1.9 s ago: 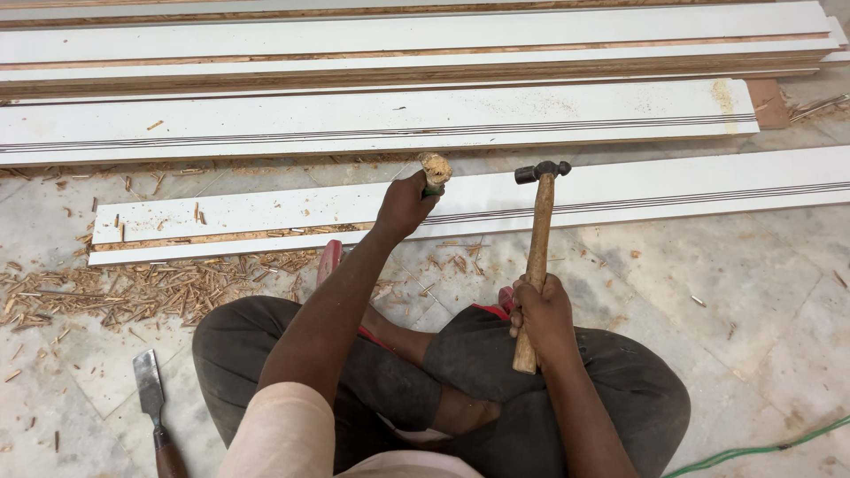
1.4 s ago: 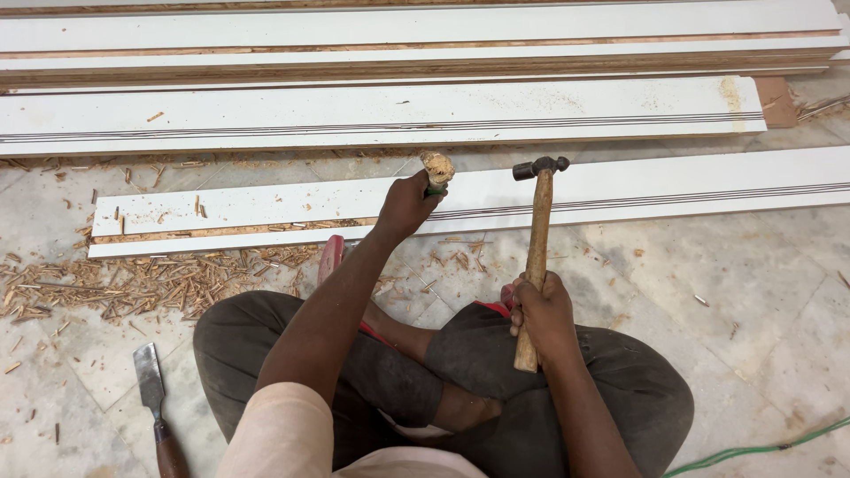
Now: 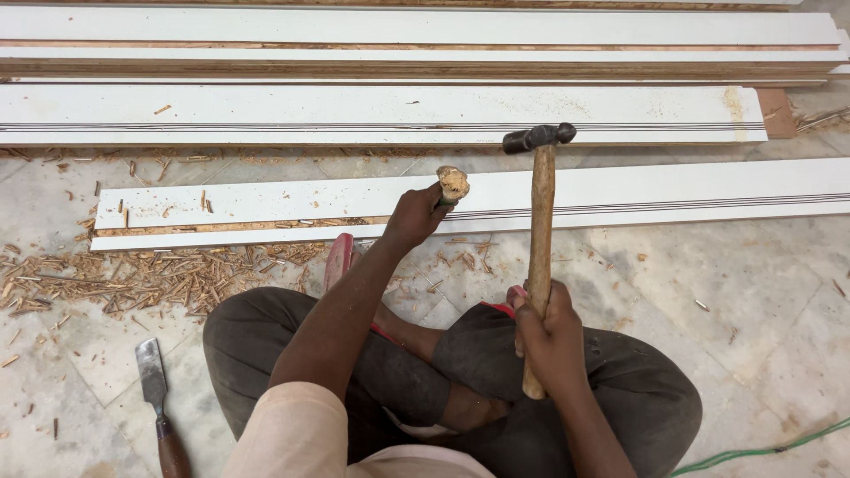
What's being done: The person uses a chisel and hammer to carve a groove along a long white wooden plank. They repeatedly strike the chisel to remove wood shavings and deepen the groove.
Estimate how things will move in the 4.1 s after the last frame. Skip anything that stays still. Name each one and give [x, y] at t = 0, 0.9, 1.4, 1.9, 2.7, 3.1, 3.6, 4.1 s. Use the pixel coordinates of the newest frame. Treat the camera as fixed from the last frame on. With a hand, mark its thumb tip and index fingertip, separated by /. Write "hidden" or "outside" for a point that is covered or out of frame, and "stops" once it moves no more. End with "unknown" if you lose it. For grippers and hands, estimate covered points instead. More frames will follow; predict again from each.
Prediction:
narrow chisel with frayed wooden handle: [446, 197] [445, 201] [458, 197] [460, 195] [458, 208] [444, 193] [497, 206] [491, 210]
ball-peen hammer: [541, 236] [520, 260] [555, 246] [557, 240] [526, 257] [599, 240] [580, 251] [592, 269]
left hand: [453, 206]/[445, 198] [450, 207]/[444, 198] [457, 204]/[455, 197] [458, 205]/[458, 197] [445, 213]/[451, 211] [445, 202]/[439, 196] [499, 219]/[499, 204] [500, 221]/[494, 208]
right hand: [517, 302]/[524, 292] [514, 311]/[527, 300] [536, 294]/[543, 292] [540, 282]/[542, 280] [511, 293]/[514, 298] [563, 282]/[564, 280] [560, 307]/[561, 302] [578, 334]/[577, 327]

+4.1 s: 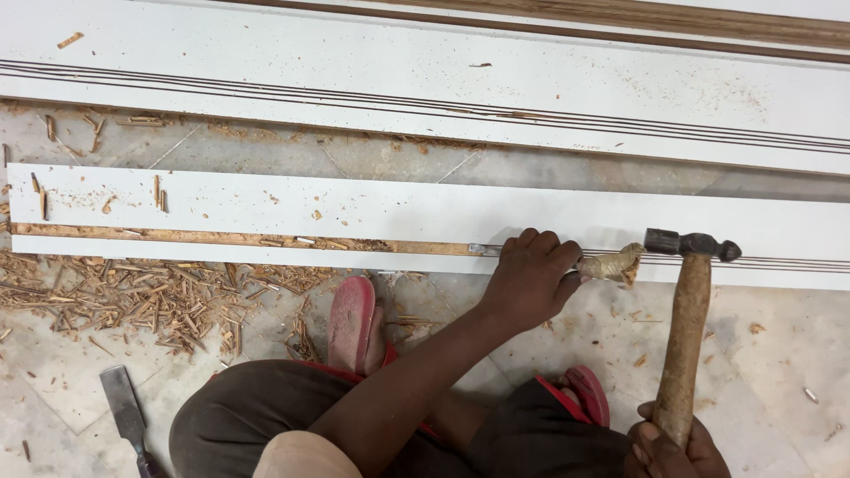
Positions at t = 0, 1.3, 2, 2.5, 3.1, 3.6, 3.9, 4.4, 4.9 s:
narrow chisel with frayed wooden handle: [568, 263] [549, 250] [544, 249] [545, 248] [541, 247] [542, 247] [539, 244] stops
ball-peen hammer: [683, 345] [659, 378] [655, 377] [734, 377] outside [752, 383] [671, 376] outside [654, 369]
left hand: [578, 281]/[573, 261] [556, 262]/[556, 247] [552, 260]/[550, 244] [553, 258]/[551, 241] [546, 258]/[545, 241] [547, 257]/[546, 240] [543, 256]/[540, 240] [547, 252]/[545, 233] [546, 251]/[543, 231]
right hand: [647, 431]/[644, 412] [615, 453]/[620, 430] [619, 447]/[622, 430] [632, 441]/[641, 425] outside/[741, 458] [676, 454]/[683, 430] [629, 438]/[628, 425] outside/[741, 458] [615, 437]/[617, 417]

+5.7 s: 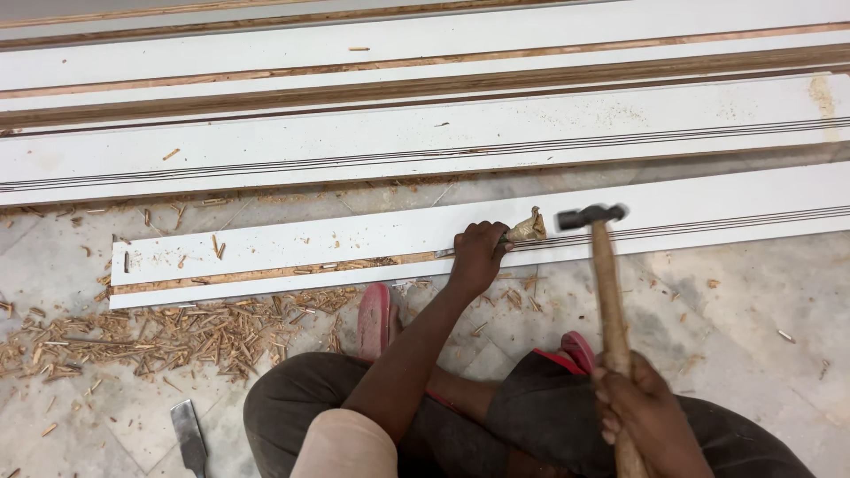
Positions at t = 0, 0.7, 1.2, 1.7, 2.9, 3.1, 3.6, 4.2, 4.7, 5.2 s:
narrow chisel with frayed wooden handle: [503, 238] [385, 198] [474, 216] [503, 217] [505, 214] [486, 216] [491, 199] [499, 208] [505, 205] [508, 209]
ball-peen hammer: [612, 325] [617, 314] [614, 314] [632, 283] [652, 280] [570, 306] [624, 298] [611, 293] [606, 298] [581, 301]
left hand: [509, 245]/[506, 234] [404, 198]/[400, 186] [488, 224]/[481, 212] [507, 230]/[506, 203] [501, 231]/[506, 206] [483, 229]/[490, 210] [505, 213]/[495, 194] [512, 219]/[508, 202] [517, 217]/[515, 196] [518, 222]/[516, 200]
right hand: [597, 373]/[598, 368] [594, 356]/[593, 349] [593, 356]/[592, 353] [590, 351]/[593, 339] [596, 339]/[599, 329] [554, 353]/[556, 347] [592, 338]/[592, 330] [584, 340]/[584, 331] [583, 346]/[582, 334] [568, 357]/[573, 350]

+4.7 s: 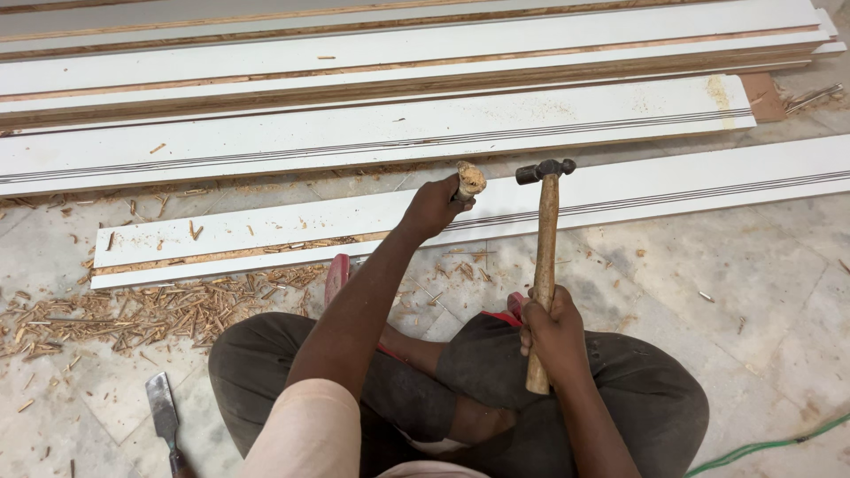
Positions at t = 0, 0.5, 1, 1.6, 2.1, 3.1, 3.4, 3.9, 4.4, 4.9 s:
narrow chisel with frayed wooden handle: [461, 194] [464, 197] [464, 200] [469, 196] [478, 206] [448, 198] [465, 194] [472, 201] [450, 204] [442, 205]
ball-peen hammer: [545, 260] [519, 258] [552, 240] [537, 260] [551, 269] [609, 220] [594, 234] [606, 216] [581, 213] [557, 233]
left hand: [471, 204]/[470, 186] [472, 207]/[470, 190] [471, 206]/[467, 192] [475, 211]/[470, 198] [477, 216]/[473, 207] [449, 209]/[444, 194] [469, 206]/[464, 190] [474, 210]/[470, 203] [461, 210]/[451, 206] [456, 213]/[442, 213]
right hand: [527, 302]/[528, 295] [510, 306]/[516, 304] [525, 299]/[539, 293] [529, 308]/[537, 303] [535, 306]/[537, 305] [573, 278]/[577, 264] [566, 277]/[569, 269] [569, 278]/[574, 264] [552, 286]/[560, 270] [541, 302]/[552, 291]

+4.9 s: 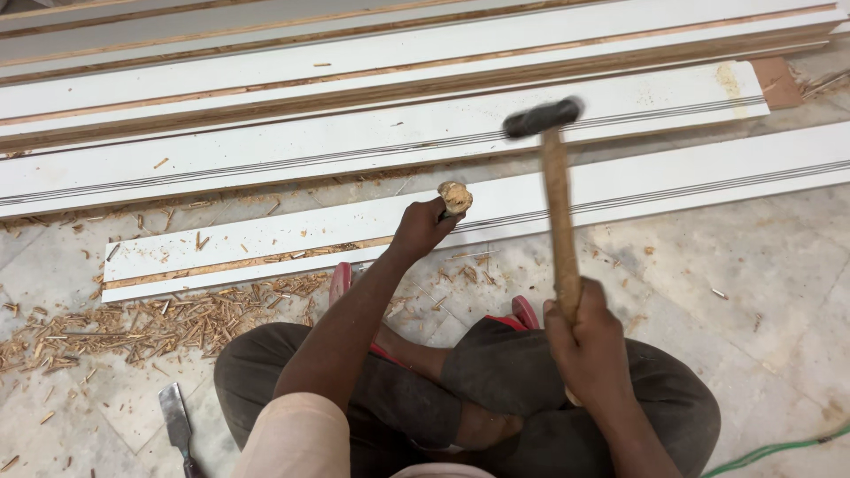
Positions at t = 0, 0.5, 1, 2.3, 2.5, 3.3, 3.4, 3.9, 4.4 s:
narrow chisel with frayed wooden handle: [448, 211] [481, 203] [485, 211] [469, 209] [471, 210] [476, 213] [479, 212] [476, 212] [389, 205]
ball-peen hammer: [563, 239] [564, 249] [552, 257] [660, 213] [567, 252] [609, 234] [604, 240] [643, 232] [545, 270]
left hand: [462, 219]/[448, 219] [479, 217]/[476, 208] [477, 224]/[481, 214] [473, 221]/[468, 211] [473, 221]/[470, 210] [474, 225]/[470, 217] [475, 225]/[471, 217] [473, 225]/[469, 216] [403, 213]/[396, 204]
right hand: [548, 311]/[560, 299] [542, 304]/[550, 297] [538, 302]/[541, 298] [596, 284]/[607, 273] [541, 306]/[549, 300] [564, 297]/[569, 288] [553, 297]/[560, 295] [585, 292]/[592, 283] [524, 304]/[527, 309]

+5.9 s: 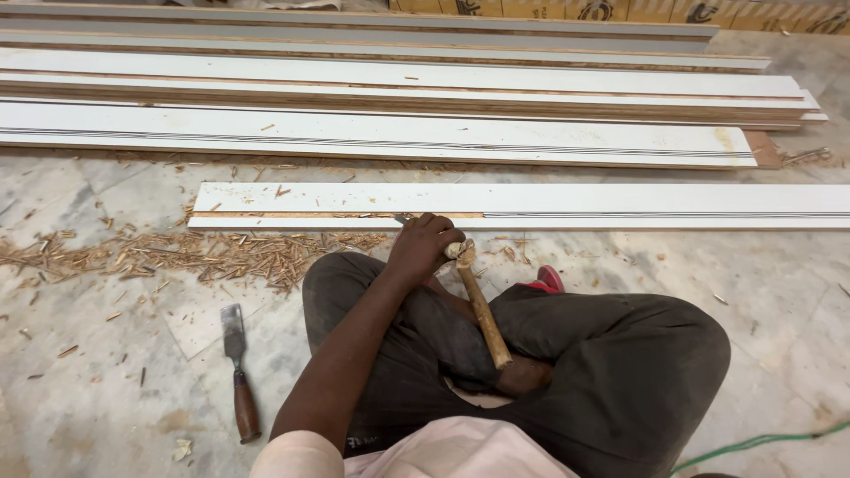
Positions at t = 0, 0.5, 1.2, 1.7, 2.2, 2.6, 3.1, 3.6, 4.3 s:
narrow chisel with frayed wooden handle: [433, 235] [439, 247] [449, 254] [416, 209] [423, 230] [432, 228] [439, 235] [397, 224] [441, 190]
ball-peen hammer: [479, 305] [479, 305] [479, 305] [479, 305] [482, 308] [486, 290] [513, 299] [507, 293] [499, 287]
long white plank with partly carved groove: [531, 206] [531, 206] [531, 206] [531, 206] [531, 206] [531, 206] [533, 213] [486, 214] [477, 201]
left hand: [449, 256]/[459, 240] [450, 262]/[459, 243] [461, 270]/[471, 247] [434, 220]/[446, 213] [437, 240]/[438, 238] [444, 238]/[445, 236] [454, 239]/[455, 238] [415, 230]/[416, 232] [459, 194]/[451, 186]
right hand: [607, 306]/[603, 296] [477, 268]/[476, 263] [461, 264]/[460, 258] [585, 219]/[579, 205] [468, 302]/[477, 303] [482, 288]/[485, 296] [526, 283]/[522, 288] [519, 279]/[518, 284] [506, 276]/[508, 280]

